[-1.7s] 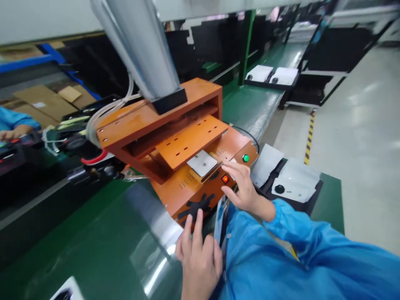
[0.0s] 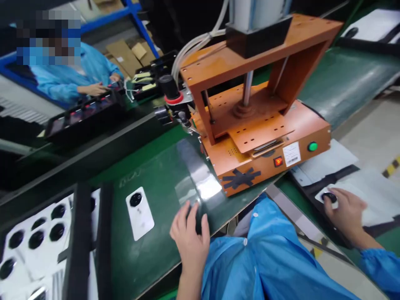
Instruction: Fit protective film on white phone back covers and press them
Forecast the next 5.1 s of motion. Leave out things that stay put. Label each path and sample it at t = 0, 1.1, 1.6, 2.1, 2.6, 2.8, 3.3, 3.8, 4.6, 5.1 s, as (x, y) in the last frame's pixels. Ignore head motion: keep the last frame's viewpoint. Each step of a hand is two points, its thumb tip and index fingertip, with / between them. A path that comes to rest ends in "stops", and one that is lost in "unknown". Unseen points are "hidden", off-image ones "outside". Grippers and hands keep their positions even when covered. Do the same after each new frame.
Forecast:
white phone back cover: (334, 198) (342, 201) stops
white phone back cover: (140, 213) (140, 213) (140, 213) (178, 222) (195, 221) (198, 222) (198, 222) (198, 221) (198, 221) (195, 226)
small clear protective film: hidden (181, 194) (191, 217) (179, 202) (182, 202) (184, 208) (184, 209) (184, 210) hidden hidden
left hand: (205, 217)/(200, 205) (183, 197)/(186, 194) (193, 201)/(182, 181) (198, 243)/(185, 225) (219, 237)/(206, 222) (213, 244)/(199, 229) (216, 241)/(200, 229) (215, 242)/(200, 230) (215, 241)/(200, 230) (207, 243)/(199, 231)
right hand: (323, 197)/(324, 189) (181, 197)/(185, 196) (198, 218)/(196, 220) (185, 206)/(186, 211) (185, 196)/(186, 201) (187, 200)/(188, 205) (188, 205)/(190, 210) (188, 203)/(190, 207) (190, 206)/(190, 204) unknown

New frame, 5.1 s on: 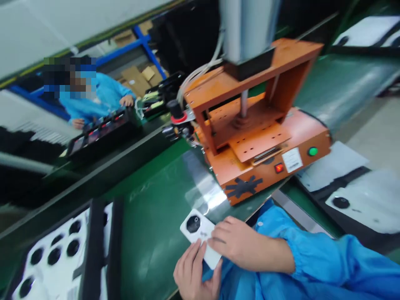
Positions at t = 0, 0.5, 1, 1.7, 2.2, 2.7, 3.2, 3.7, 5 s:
white phone back cover: (267, 155) (267, 155) (267, 155) (267, 155) (267, 155) (267, 155) (267, 159) (267, 164) (268, 206)
white phone back cover: (202, 238) (261, 241) (329, 202) (324, 190) (326, 189) (323, 185) (300, 159) hidden (266, 153)

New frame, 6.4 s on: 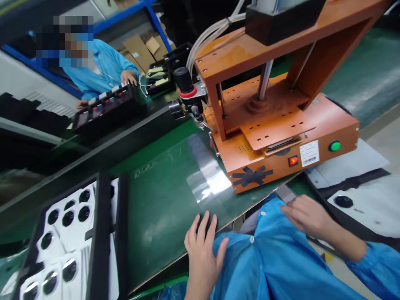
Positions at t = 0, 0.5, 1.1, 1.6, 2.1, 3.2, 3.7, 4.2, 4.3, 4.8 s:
white phone back cover: hidden hidden hidden hidden hidden outside (138, 231) (185, 224) (195, 224) (200, 221)
small clear protective film: hidden (193, 182) (189, 176) (187, 183) (201, 203) (205, 229) (196, 223) (191, 202) stops
left hand: (217, 235)/(214, 216) (194, 185)/(191, 178) (199, 190)/(195, 179) (194, 188)/(193, 181) (206, 190)/(191, 171) outside (122, 230)/(117, 227) (169, 220)/(168, 214) (184, 219)/(179, 214) (213, 245)/(201, 226)
right hand: (286, 213)/(281, 210) (197, 186)/(200, 186) (195, 184)/(194, 182) (193, 185)/(192, 185) (203, 200)/(203, 199) (218, 225)/(213, 228) (203, 218)/(204, 221) (193, 200)/(196, 204) (191, 197)/(193, 202) (193, 192)/(192, 196)

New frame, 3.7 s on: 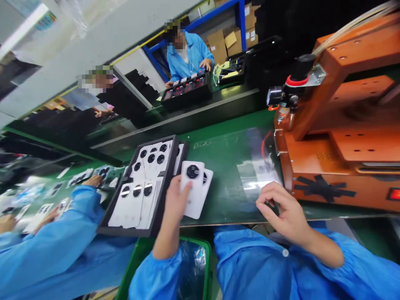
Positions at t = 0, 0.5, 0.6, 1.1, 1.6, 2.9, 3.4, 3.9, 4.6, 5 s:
white phone back cover: (383, 166) (383, 166) (383, 166) (383, 166) (383, 166) (383, 166) (383, 166) (383, 166) (381, 140) (352, 243)
white phone back cover: (192, 189) (228, 204) (236, 208) (241, 208) (242, 207) (242, 205) (293, 216) outside outside (363, 149)
small clear protective film: (251, 204) (245, 186) (240, 183) (237, 186) (234, 189) hidden hidden hidden hidden hidden
left hand: (185, 183)/(180, 180) (218, 193)/(216, 189) (229, 199)/(223, 193) (247, 235)/(240, 212) (252, 233)/(242, 211) (239, 228)/(242, 211) unknown
right hand: (259, 203)/(259, 207) (249, 185)/(249, 190) (244, 183)/(244, 188) (243, 180)/(241, 183) (237, 186)/(236, 190) (255, 223)/(245, 212) (330, 254)/(310, 238) outside outside (393, 158)/(368, 151)

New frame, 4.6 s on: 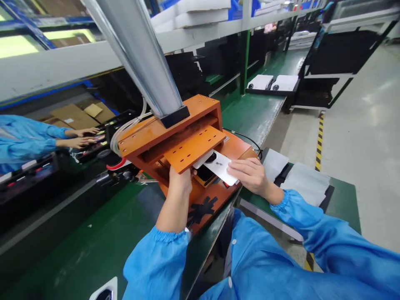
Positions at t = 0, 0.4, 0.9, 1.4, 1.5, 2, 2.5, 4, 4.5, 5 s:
white phone back cover: (201, 161) (230, 231) (223, 226) (216, 225) (216, 226) (248, 234) (289, 202) stops
white phone back cover: (220, 167) (203, 166) (204, 168) (207, 171) (207, 171) (207, 171) (207, 171) hidden hidden hidden
left hand: (194, 153)/(190, 154) (220, 237)/(221, 253) (211, 243)/(215, 250) (207, 237)/(209, 242) (207, 237)/(208, 244) (234, 247)/(238, 242) unknown
right hand: (237, 174)/(227, 174) (210, 167)/(204, 167) (213, 184)/(208, 169) (255, 175)/(245, 168) (259, 173)/(249, 165) (249, 234)/(242, 216) (287, 200)/(289, 197) (297, 210)/(303, 199) (299, 208)/(301, 200) (298, 207)/(306, 198)

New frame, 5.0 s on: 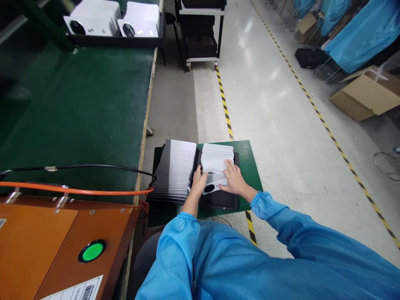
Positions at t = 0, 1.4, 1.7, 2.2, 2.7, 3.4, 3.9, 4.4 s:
left hand: (208, 172)/(203, 168) (214, 183)/(208, 164) (210, 182)/(209, 165) (211, 175)/(212, 162) (212, 181)/(213, 157) (216, 183)/(213, 155) (214, 184)/(211, 157) (212, 177)/(218, 159)
right hand: (220, 186)/(223, 174) (217, 182)/(214, 164) (222, 157)/(221, 144) (227, 154)/(225, 152) (221, 153)/(221, 152) (214, 152)/(215, 142) (217, 148)/(216, 141) (224, 168)/(228, 156)

